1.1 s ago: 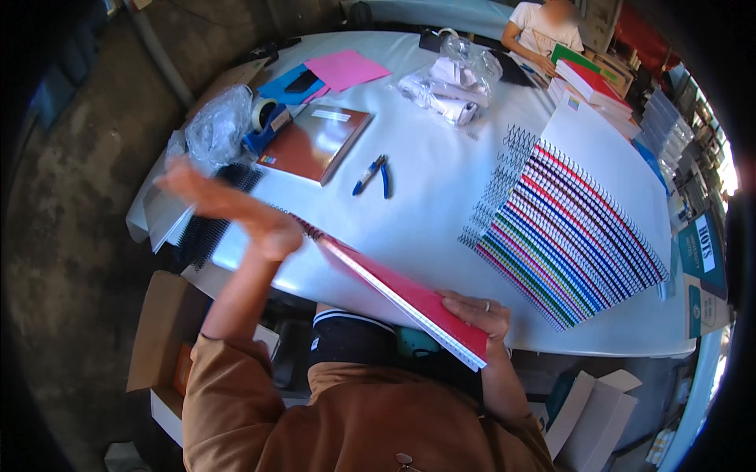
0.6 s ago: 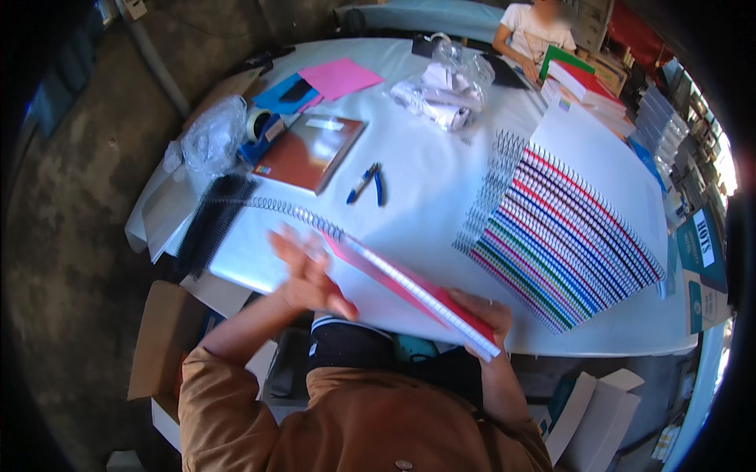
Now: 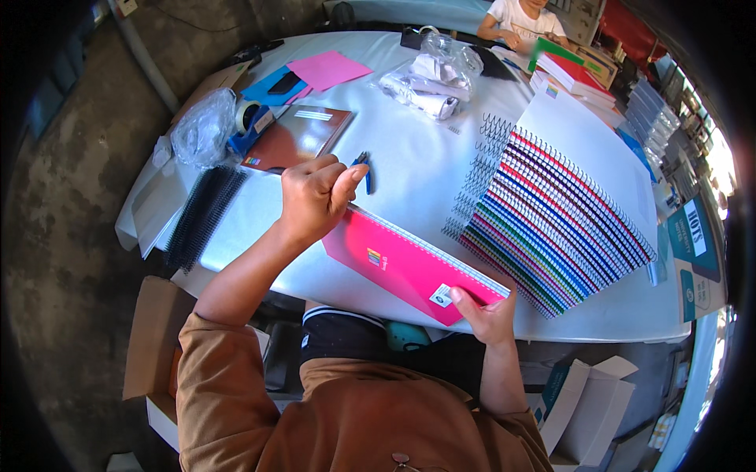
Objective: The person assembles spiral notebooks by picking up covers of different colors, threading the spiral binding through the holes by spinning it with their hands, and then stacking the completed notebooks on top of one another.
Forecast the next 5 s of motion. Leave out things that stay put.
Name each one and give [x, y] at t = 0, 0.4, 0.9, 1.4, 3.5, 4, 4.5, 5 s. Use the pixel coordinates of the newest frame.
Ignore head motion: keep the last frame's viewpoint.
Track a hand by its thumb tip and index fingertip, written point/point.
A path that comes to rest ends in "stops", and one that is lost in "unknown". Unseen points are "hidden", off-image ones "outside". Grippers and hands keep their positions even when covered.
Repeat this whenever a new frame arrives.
pink notebook: [410, 267] [398, 277] [410, 283] [408, 274] [391, 270] [387, 255] [393, 233] [373, 223]
black spiral binding coil: [295, 177] [316, 213] [306, 206] [321, 195] [336, 217] [357, 221] [396, 223] [371, 211]
left hand: [359, 164]/[342, 188] [329, 200]/[311, 144] [365, 310]/[340, 241] [391, 310]/[380, 248] [389, 337]/[389, 242] [401, 342]/[409, 289] [427, 354]/[442, 281] [461, 289]/[478, 250]
right hand: [452, 285]/[450, 267] [437, 306]/[438, 277] [438, 308]/[438, 283] [436, 309]/[440, 280] [405, 309]/[402, 281] [423, 303]/[421, 265] [425, 284]/[436, 251] [430, 276]/[433, 259]

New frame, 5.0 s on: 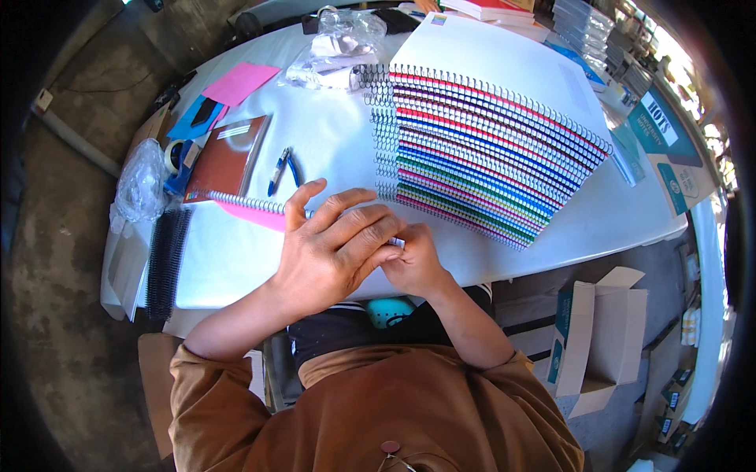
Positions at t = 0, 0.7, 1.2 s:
pink notebook: [283, 218] [279, 239] [323, 225]
black spiral binding coil: [278, 208] [274, 227] [302, 203]
left hand: [393, 253]/[395, 207] [395, 247]/[389, 209] [381, 243]/[361, 192]
right hand: [365, 249]/[360, 232] [361, 247]/[358, 235] [359, 226]/[352, 186]

